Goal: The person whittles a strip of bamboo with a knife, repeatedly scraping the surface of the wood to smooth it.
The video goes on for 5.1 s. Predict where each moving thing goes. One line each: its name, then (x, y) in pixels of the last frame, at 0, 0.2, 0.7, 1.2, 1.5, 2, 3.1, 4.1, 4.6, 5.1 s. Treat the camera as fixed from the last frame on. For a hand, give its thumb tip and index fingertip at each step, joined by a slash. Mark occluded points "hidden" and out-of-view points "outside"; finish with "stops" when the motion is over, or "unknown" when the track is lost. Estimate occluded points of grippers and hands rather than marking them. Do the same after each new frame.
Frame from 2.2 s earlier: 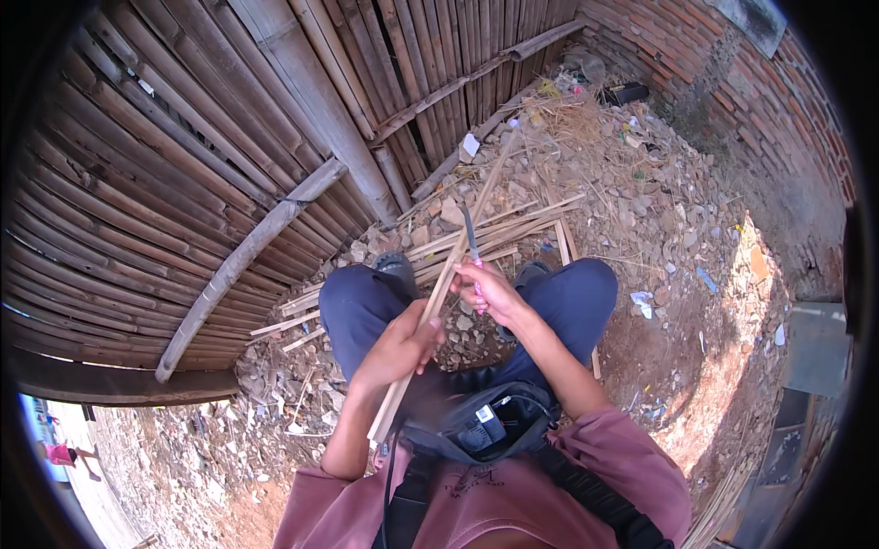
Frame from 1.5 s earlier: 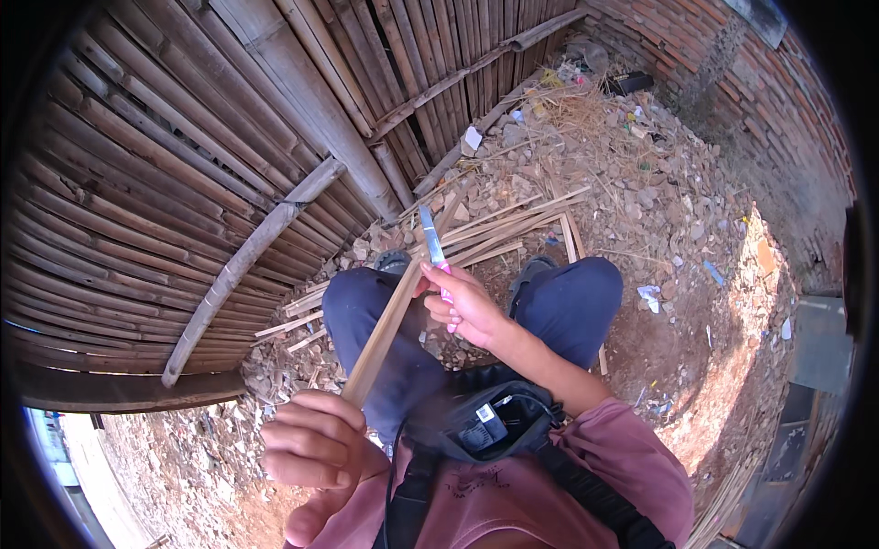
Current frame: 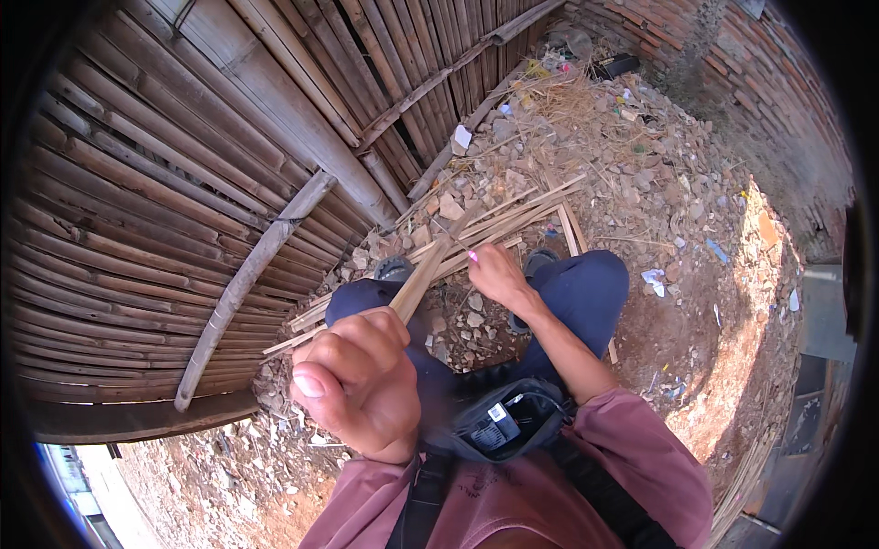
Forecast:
long bamboo strip: (423, 274) (415, 277) (449, 280) (453, 293) (455, 297) (443, 300) (456, 313) (450, 297) (457, 302) (450, 298)
knife with pink handle: (460, 247) (437, 261) (471, 257) (457, 330) (454, 346) (438, 350) (443, 366) (439, 347) (465, 296) (457, 285)
left hand: (276, 368)/(354, 387) (280, 362)/(355, 383) (391, 455)/(386, 416) (434, 460)/(464, 453) (442, 458)/(459, 452) (354, 522)/(407, 454) (398, 538)/(451, 464) (342, 504)/(405, 448) (374, 511)/(427, 453) (361, 479)/(408, 444)
right hand: (472, 260)/(477, 264) (455, 268)/(463, 273) (470, 272)/(477, 281) (468, 345)/(481, 352) (462, 357)/(477, 362) (451, 357)/(460, 362) (458, 372)/(470, 376) (449, 356)/(461, 359) (465, 306)/(477, 313) (461, 297)/(474, 304)

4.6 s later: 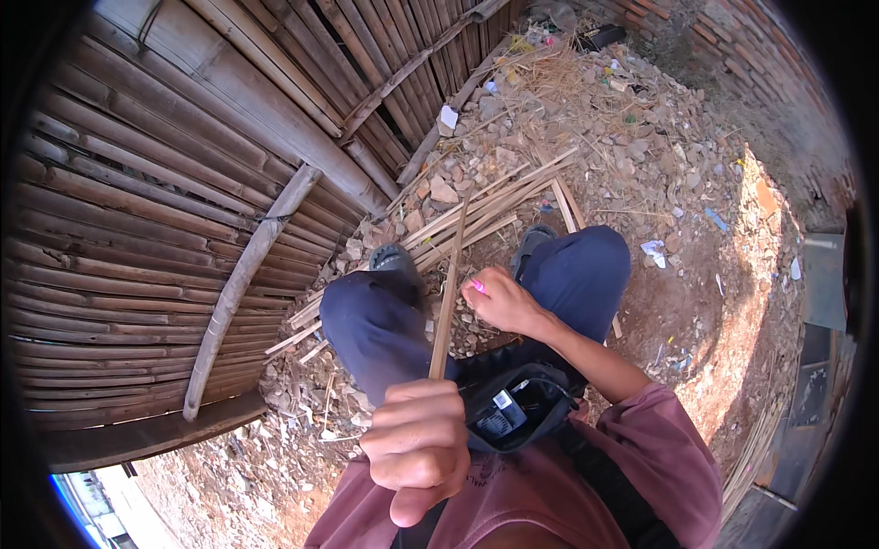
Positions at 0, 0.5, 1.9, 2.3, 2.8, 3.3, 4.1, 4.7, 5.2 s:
long bamboo strip: (449, 295) (441, 291) (420, 291) (418, 295) (432, 296) (436, 299) (439, 300) (438, 299) (415, 297)
knife with pink handle: (461, 280) (453, 270) (433, 299) (495, 278) (466, 320) (445, 348) (446, 348) (454, 336) (457, 312)
left hand: (376, 521)/(429, 454) (360, 490)/(409, 445) (307, 473)/(379, 442) (327, 495)/(383, 442) (356, 510)/(392, 448) (395, 518)/(406, 454) (421, 510)/(423, 457) (434, 508)/(424, 453) (347, 494)/(350, 429)
right hand: (462, 291)/(475, 298) (458, 281)/(472, 288) (440, 309)/(458, 318) (492, 307)/(502, 287) (486, 341)/(490, 313) (482, 354)/(468, 344) (477, 360)/(490, 353) (482, 350)/(495, 338) (483, 329)/(493, 321)

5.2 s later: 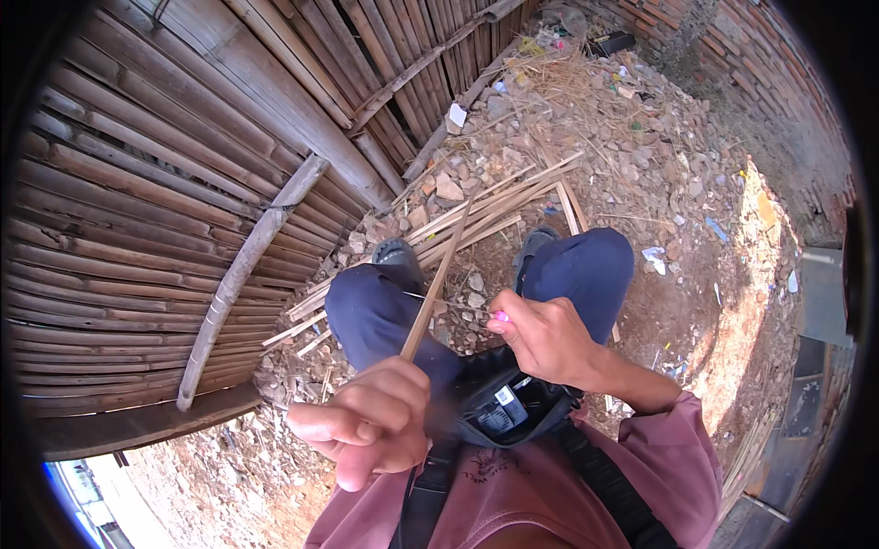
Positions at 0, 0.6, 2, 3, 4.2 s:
long bamboo strip: (435, 288) (442, 293) (454, 295) stops
knife with pink handle: (467, 307) (442, 333) (451, 304) (440, 332) (465, 287)
left hand: (361, 492)/(364, 424) (316, 495)/(407, 443) (354, 513)/(418, 453) stops
right hand: (492, 325)/(502, 318) (463, 344)/(479, 332) (474, 333)/(488, 324) (464, 353)/(482, 343) (477, 312)/(491, 306)

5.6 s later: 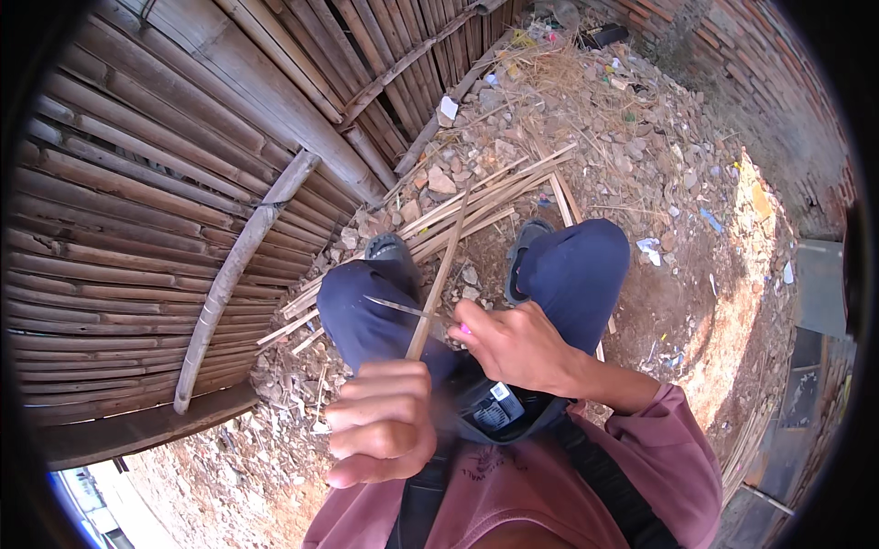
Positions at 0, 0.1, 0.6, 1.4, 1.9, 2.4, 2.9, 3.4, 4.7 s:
long bamboo strip: (438, 285) (440, 285) (432, 283) (436, 283) (431, 275) (425, 272) (380, 289) (412, 224) (463, 175)
knife with pink handle: (429, 316) (429, 323) (440, 274) (435, 283) (456, 241) (455, 235) (451, 219) (501, 131) (457, 269)
left hand: (318, 483)/(408, 438) (329, 482)/(412, 439) (298, 489)/(386, 438) (312, 472)/(402, 436) (307, 470)/(361, 428) (271, 451)/(354, 431) (214, 468)/(270, 455) (235, 458)/(261, 444) (424, 334)/(418, 307)
right hand: (452, 339)/(471, 329) (453, 341)/(472, 330) (457, 302)/(468, 291) (458, 300)/(468, 286) (467, 257)/(475, 249) (466, 246)/(472, 243) (442, 222)/(434, 233) (473, 151)/(474, 157) (474, 275)/(449, 240)

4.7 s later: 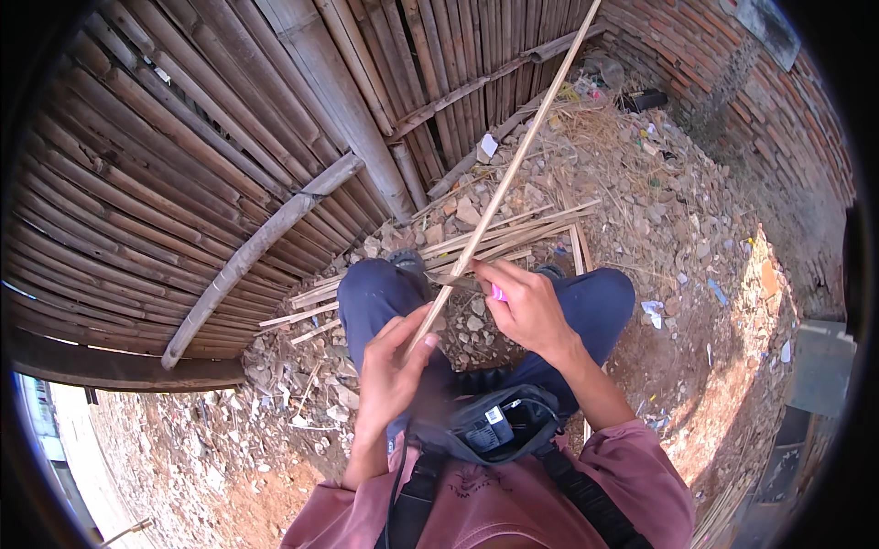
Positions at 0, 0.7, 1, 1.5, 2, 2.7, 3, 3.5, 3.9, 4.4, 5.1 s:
long bamboo strip: (494, 202) (500, 183) (505, 180) (496, 176) (486, 177) (451, 167) (440, 160) (451, 162) (464, 171) (464, 226) (474, 187)
knife with pink handle: (474, 284) (474, 298) (471, 290) (470, 285) (459, 304) (433, 280) (431, 253) (424, 280) (493, 205) (503, 201) (548, 191)
left hand: (432, 336)/(431, 312) (442, 336)/(439, 307) (445, 342)/(442, 326) (434, 335)/(436, 322) (444, 336)/(434, 320) (431, 315)/(417, 318) (423, 307)/(413, 308) (429, 313)/(417, 315) (435, 320)/(432, 323) (427, 301)/(457, 305) (421, 349)/(426, 368)
right hand: (488, 293)/(471, 257) (483, 291)/(476, 286) (483, 283)/(482, 282) (487, 280)/(486, 281) (474, 299)/(472, 296) (455, 278)/(457, 277) (453, 255)/(454, 253) (454, 263)/(453, 261) (511, 213)/(504, 214) (472, 217)/(448, 221) (518, 200)/(500, 198)

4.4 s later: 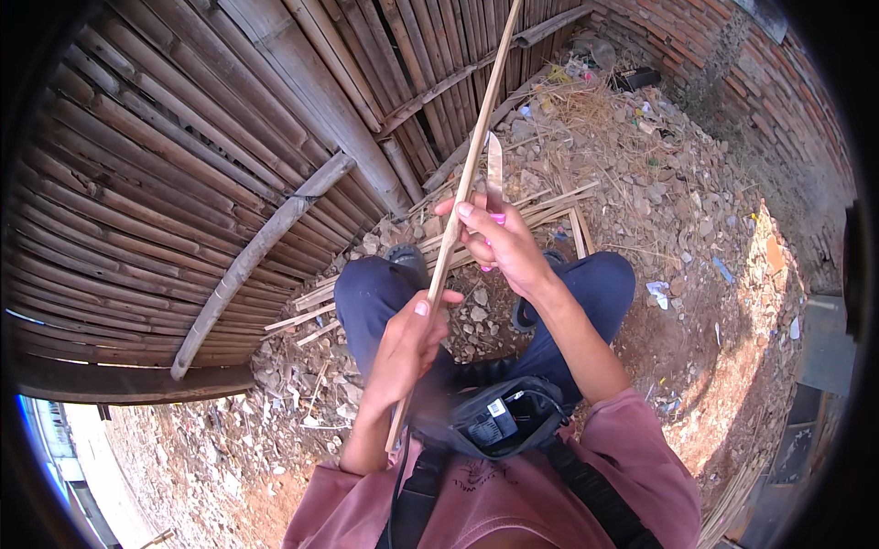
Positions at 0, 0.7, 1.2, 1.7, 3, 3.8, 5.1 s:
long bamboo strip: (456, 217) (465, 177) (477, 176) (473, 166) (470, 181) (458, 164) (480, 163)
knife with pink handle: (494, 189) (541, 177) (446, 303) (459, 249) (480, 170) (463, 297) (435, 311)
left hand: (421, 296)/(454, 297) (419, 344)/(426, 363) (466, 333)/(446, 338) (449, 324)/(442, 336) (434, 348)/(427, 356) (455, 342)/(422, 324) (428, 308)/(428, 321)
right hand: (464, 208)/(440, 213) (511, 187)/(492, 186) (459, 292)/(458, 285) (465, 242)/(466, 246) (499, 172)/(497, 181) (467, 289)/(463, 289) (455, 302)/(452, 287)

